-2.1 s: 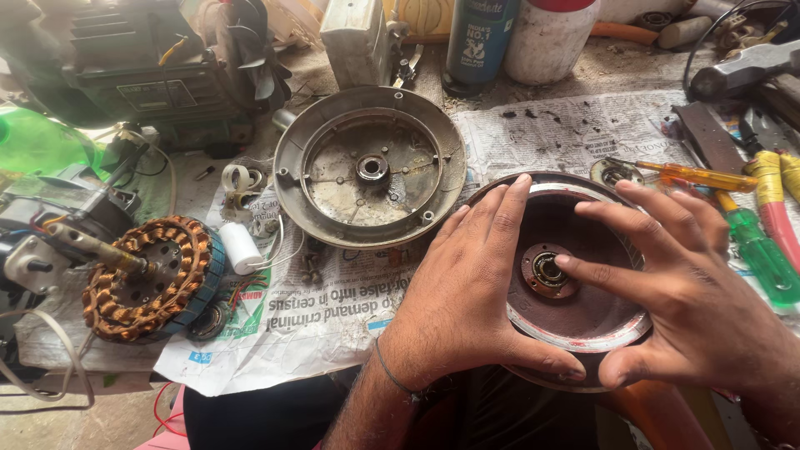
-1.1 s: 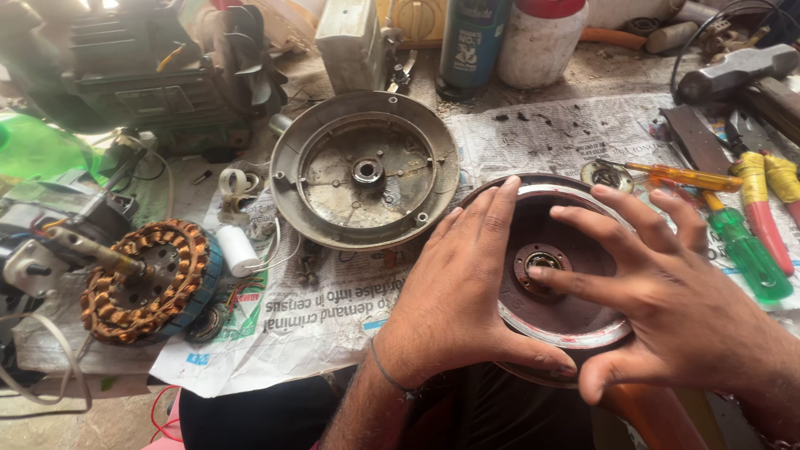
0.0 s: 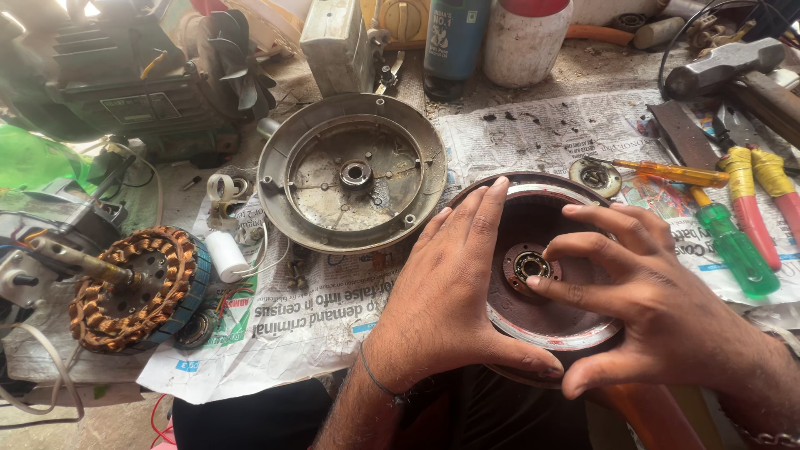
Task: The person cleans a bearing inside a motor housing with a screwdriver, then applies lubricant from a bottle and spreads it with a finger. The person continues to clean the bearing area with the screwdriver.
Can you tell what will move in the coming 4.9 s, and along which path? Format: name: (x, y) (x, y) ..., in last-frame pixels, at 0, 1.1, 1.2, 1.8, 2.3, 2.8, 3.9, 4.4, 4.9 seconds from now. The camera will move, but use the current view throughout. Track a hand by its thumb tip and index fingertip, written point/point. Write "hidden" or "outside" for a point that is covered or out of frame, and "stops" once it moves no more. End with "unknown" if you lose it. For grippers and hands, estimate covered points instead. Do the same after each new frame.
right hand: (574, 406)/(538, 294) (568, 411)/(542, 277) (572, 416)/(539, 285) (563, 401)/(538, 265) (560, 403)/(543, 268) (565, 421)/(532, 285) (546, 404)/(520, 278) (547, 400)/(542, 272) (546, 399)/(525, 280)

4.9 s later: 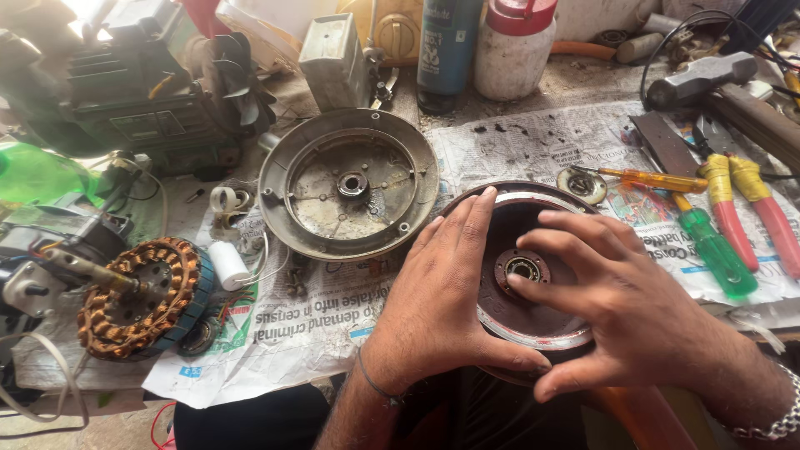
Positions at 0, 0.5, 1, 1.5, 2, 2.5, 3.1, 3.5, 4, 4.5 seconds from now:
right hand: (541, 402)/(518, 285) (542, 391)/(544, 267) (539, 396)/(531, 279) (549, 403)/(521, 294) (537, 395)/(543, 271) (537, 400)/(539, 280) (540, 393)/(544, 272) (537, 399)/(531, 273) stops

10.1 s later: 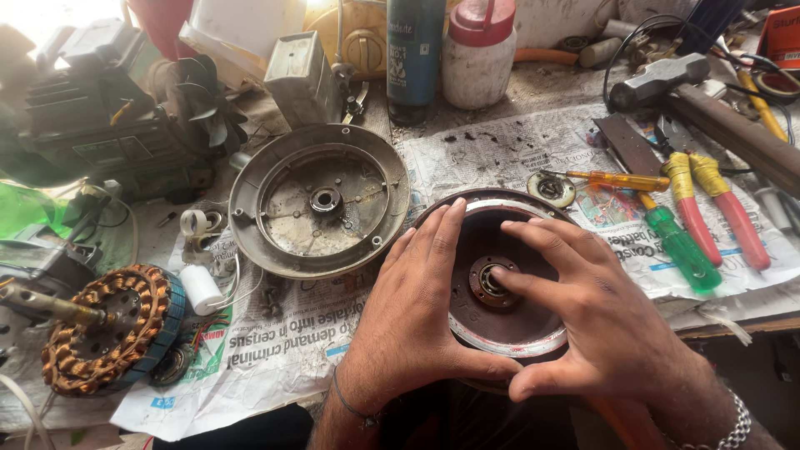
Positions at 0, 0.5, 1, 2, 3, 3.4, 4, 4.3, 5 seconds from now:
right hand: (511, 402)/(503, 276) (517, 399)/(504, 277) (516, 403)/(512, 289) (517, 398)/(504, 274) (521, 399)/(523, 296) (526, 398)/(512, 279) (521, 398)/(511, 290) (512, 400)/(506, 287) (514, 401)/(500, 276)

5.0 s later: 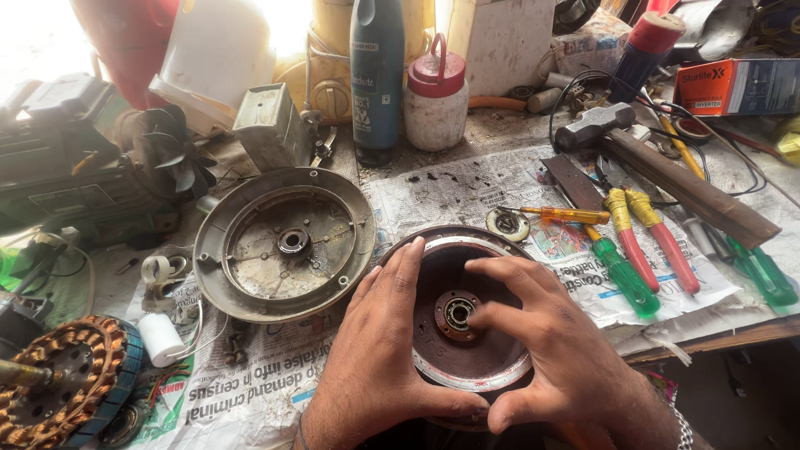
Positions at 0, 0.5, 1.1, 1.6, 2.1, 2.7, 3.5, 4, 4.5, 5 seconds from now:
yellow tester screwdriver: (560, 214) (560, 214) (560, 214) (560, 214) (560, 214) (560, 214) (560, 214) (560, 214) (592, 210) (553, 262)
right hand: (487, 435)/(469, 308) (480, 438)/(466, 307) (466, 439)/(461, 308) (465, 439)/(458, 309) (462, 443)/(460, 309) (475, 445)/(460, 308) (559, 284)/(523, 258) (608, 225)/(628, 199) (586, 219)/(598, 192) (563, 270)/(593, 214)

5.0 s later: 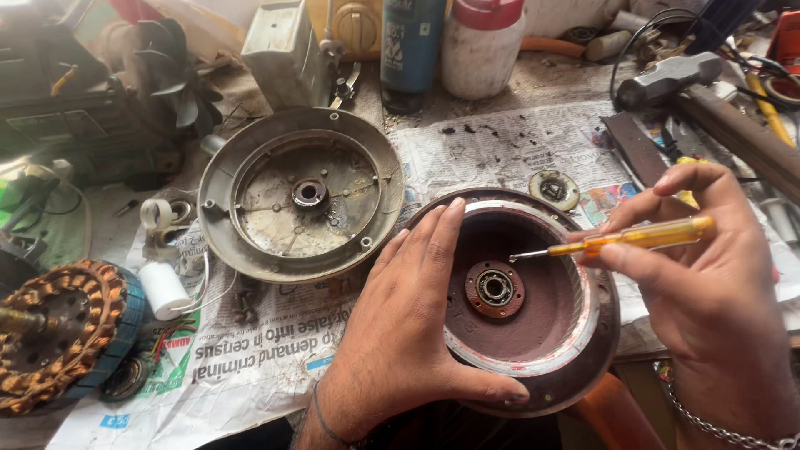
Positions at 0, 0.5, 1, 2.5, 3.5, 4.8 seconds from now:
yellow tester screwdriver: (619, 240) (582, 250) (689, 187) (572, 281) (559, 264) (528, 221)
right hand: (609, 247)/(654, 187) (575, 258)/(617, 203) (658, 202)/(686, 197) (551, 297)/(601, 242) (544, 281)/(591, 231) (528, 242)/(529, 179)

